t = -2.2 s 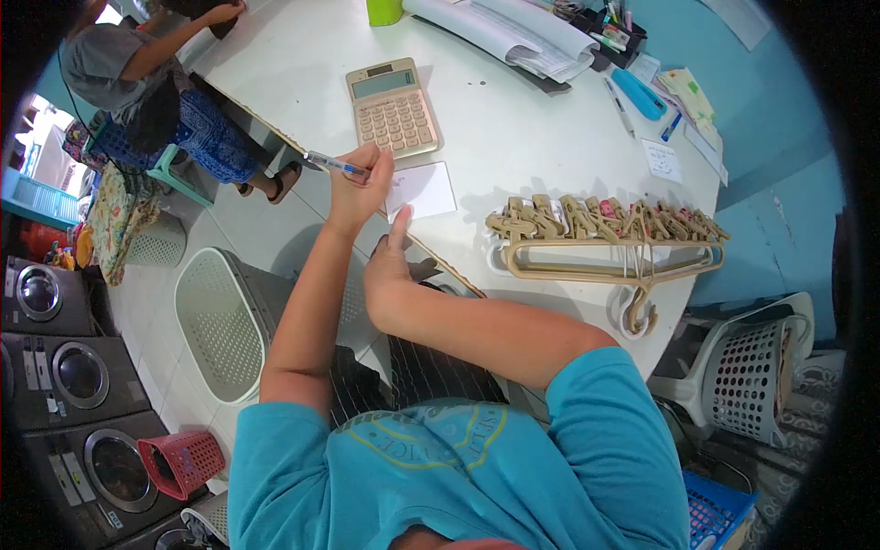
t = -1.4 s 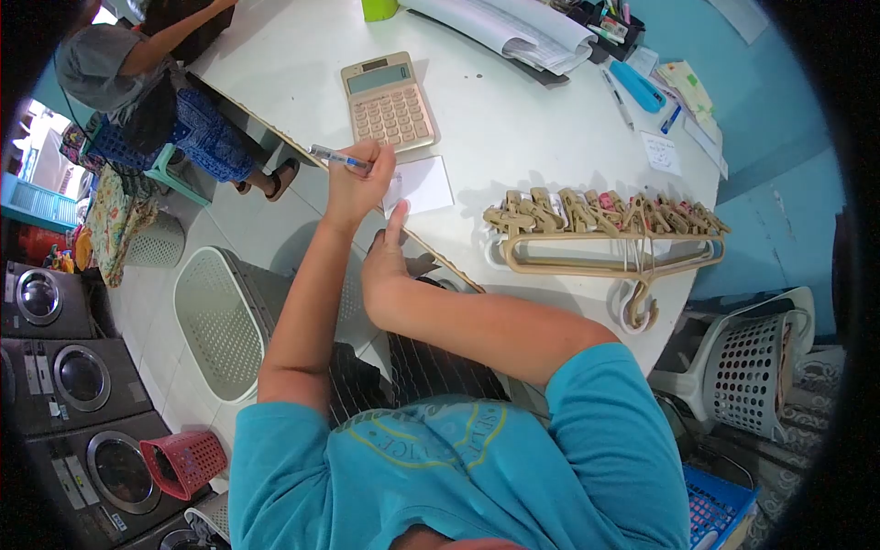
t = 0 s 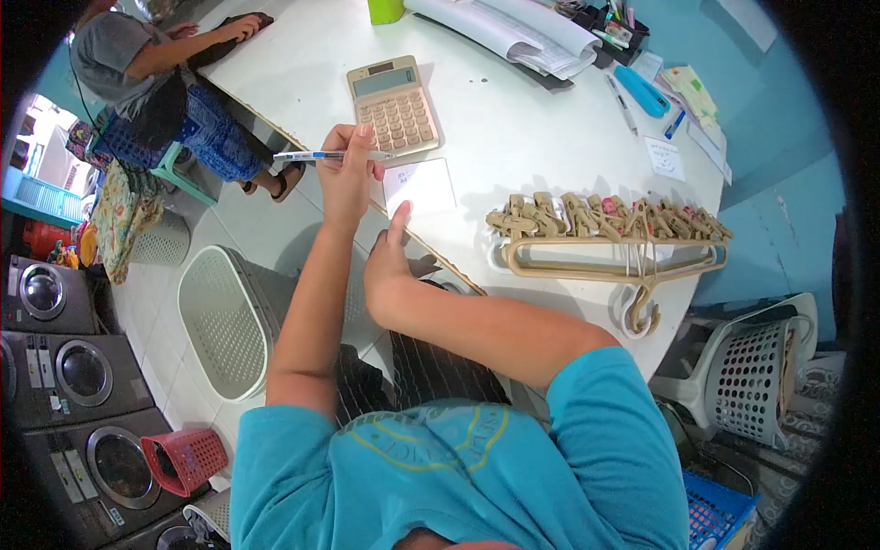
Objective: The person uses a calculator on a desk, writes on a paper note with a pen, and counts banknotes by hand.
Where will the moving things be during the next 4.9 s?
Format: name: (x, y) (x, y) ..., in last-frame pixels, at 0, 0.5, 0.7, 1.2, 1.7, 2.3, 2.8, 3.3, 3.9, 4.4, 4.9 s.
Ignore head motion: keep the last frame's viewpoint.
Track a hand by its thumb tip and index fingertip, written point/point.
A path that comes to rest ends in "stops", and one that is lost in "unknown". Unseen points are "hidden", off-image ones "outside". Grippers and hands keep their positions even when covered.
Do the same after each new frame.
clear blue ballpoint pen: (327, 157) (347, 164) (338, 165) (339, 156) (343, 156) (347, 157) (350, 158) (338, 159) (347, 159) (336, 161) (345, 159)
left hand: (367, 130)/(366, 151) (406, 151)/(388, 167) (394, 150)/(377, 172) (388, 157)/(375, 173) (388, 156)/(379, 172) (395, 155)/(376, 174) (398, 154)/(381, 173) (391, 158)/(375, 176) stops

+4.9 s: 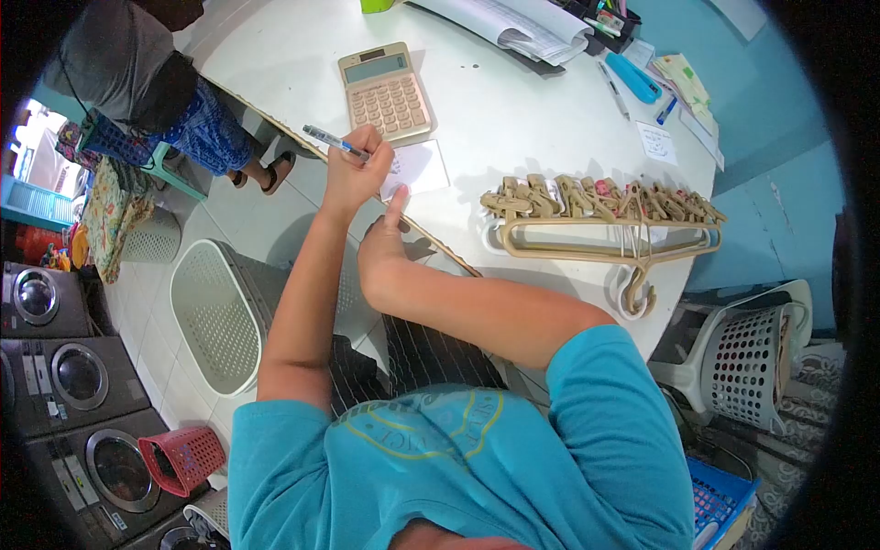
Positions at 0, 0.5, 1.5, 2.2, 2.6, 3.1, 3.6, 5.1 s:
clear blue ballpoint pen: (338, 143) (342, 143) (336, 161) (346, 159) (367, 137) (370, 162) (379, 148) (354, 163)
left hand: (386, 146)/(369, 160) (389, 148)/(369, 164) (340, 107)/(340, 110) (355, 115)/(354, 120) (381, 95)/(381, 100) (391, 115)/(387, 120) (412, 113)/(407, 124) (369, 110)/(367, 121)

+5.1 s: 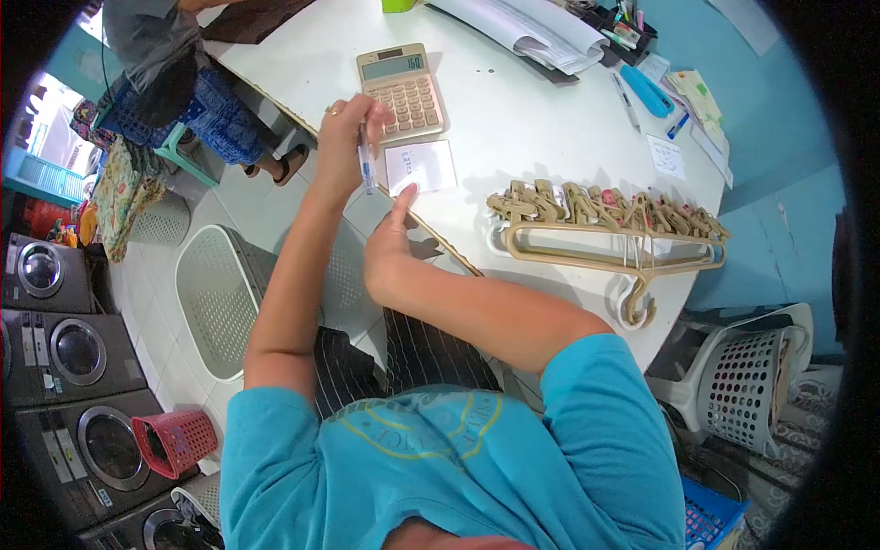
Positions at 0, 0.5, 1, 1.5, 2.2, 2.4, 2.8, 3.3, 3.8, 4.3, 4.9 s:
clear blue ballpoint pen: (366, 157) (396, 146) (395, 146) (347, 136) (366, 191) (366, 193) (364, 152) (384, 128) (353, 162) (417, 160) (377, 150)
left hand: (383, 107)/(382, 117) (433, 110)/(430, 111) (433, 114)/(425, 121) (370, 89)/(379, 102) (394, 134)/(389, 159) (396, 137)/(390, 163) (386, 105)/(385, 111) (407, 89)/(403, 95) (368, 112)/(367, 120) (432, 122)/(430, 122) (404, 106)/(400, 118)

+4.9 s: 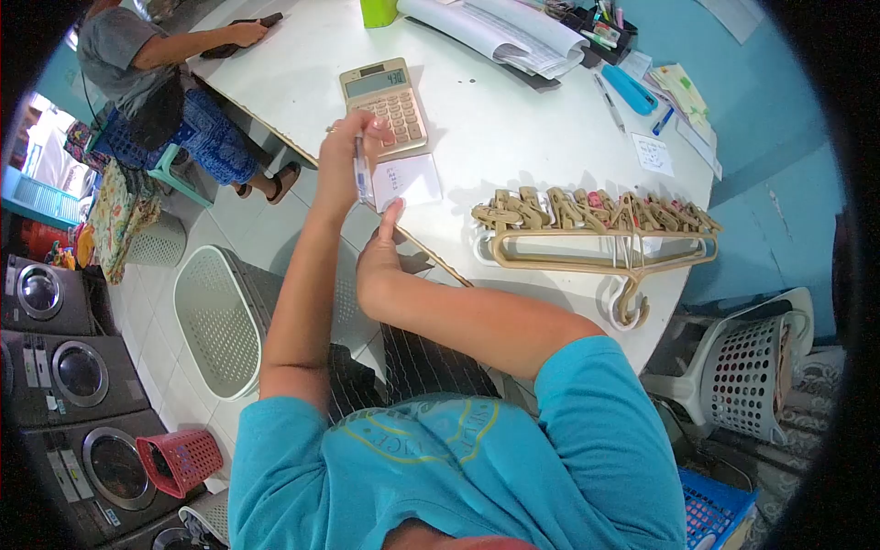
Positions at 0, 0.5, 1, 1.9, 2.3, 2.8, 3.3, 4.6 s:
clear blue ballpoint pen: (362, 168) (368, 147) (384, 145) (366, 163) (344, 192) (383, 178) (301, 206) (261, 267)
left hand: (386, 123)/(383, 134) (389, 106)/(389, 116) (394, 105)/(403, 110) (383, 117)/(383, 127) (351, 142)/(350, 152) (400, 135)/(395, 141) (317, 162)/(309, 165) (278, 234)/(263, 234)

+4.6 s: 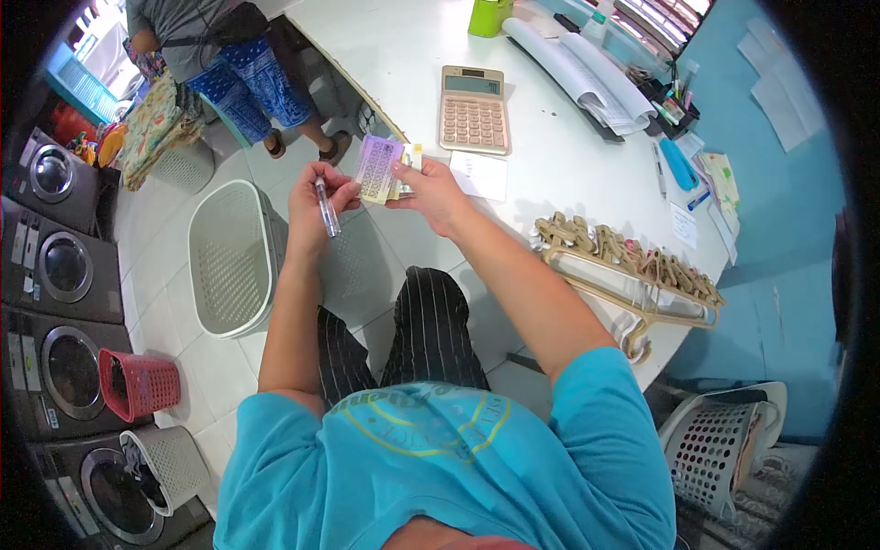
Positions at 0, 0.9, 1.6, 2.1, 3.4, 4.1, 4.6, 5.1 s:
clear blue ballpoint pen: (327, 208) (311, 205) (446, 194) (535, 192) (566, 151) stops
beige desk calculator: (473, 110) (473, 110) (473, 110) (473, 110) (477, 108) (502, 115) stops
purple banknote: (377, 168) (345, 150) hidden hidden (380, 203) (396, 163) (411, 130) (290, 129)
folded yellow banknotes: (408, 168) (382, 175) (383, 237) hidden (383, 220) (388, 190) (397, 141) (308, 142)
left hand: (356, 183)/(339, 177) (321, 169)/(307, 166) (443, 176)/(459, 158) (532, 183)/(558, 176) (516, 121)/(469, 72) (474, 121)/(482, 115) (389, 143)/(392, 127) (284, 140)/(279, 138)
right hand: (393, 163)/(384, 164) (380, 176)/(378, 163) (382, 222)/(379, 211) (364, 203)/(349, 197) (402, 222)/(398, 215) (391, 193)/(392, 183) (409, 162)/(412, 152) (321, 155)/(323, 157)

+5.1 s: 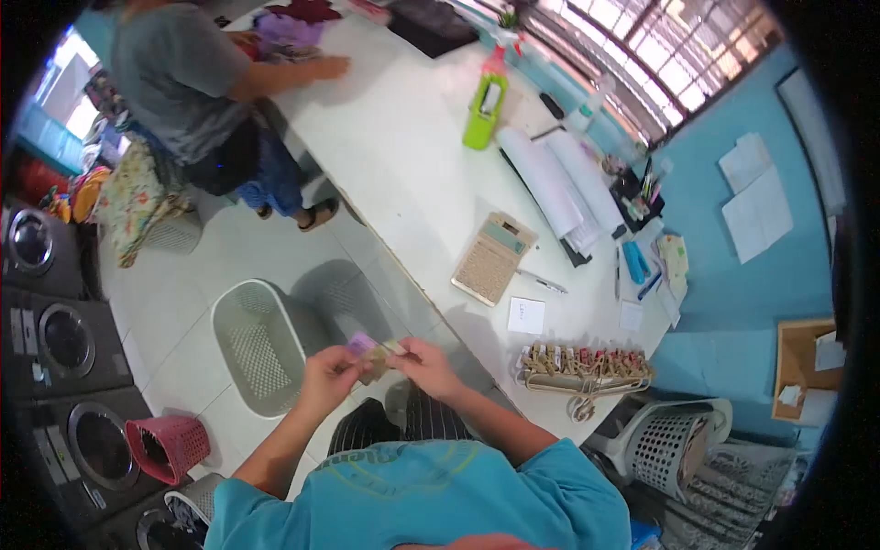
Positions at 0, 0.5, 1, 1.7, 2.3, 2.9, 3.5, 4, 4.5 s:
purple banknote: (362, 344) (202, 471) outside outside outside outside outside outside outside
folded yellow banknotes: (381, 357) (224, 461) outside outside outside outside outside outside outside
left hand: (370, 367)/(364, 364) (223, 486)/(224, 486) outside outside outside outside unknown
right hand: (390, 362)/(389, 359) (243, 462)/(244, 454) outside outside outside outside outside outside outside

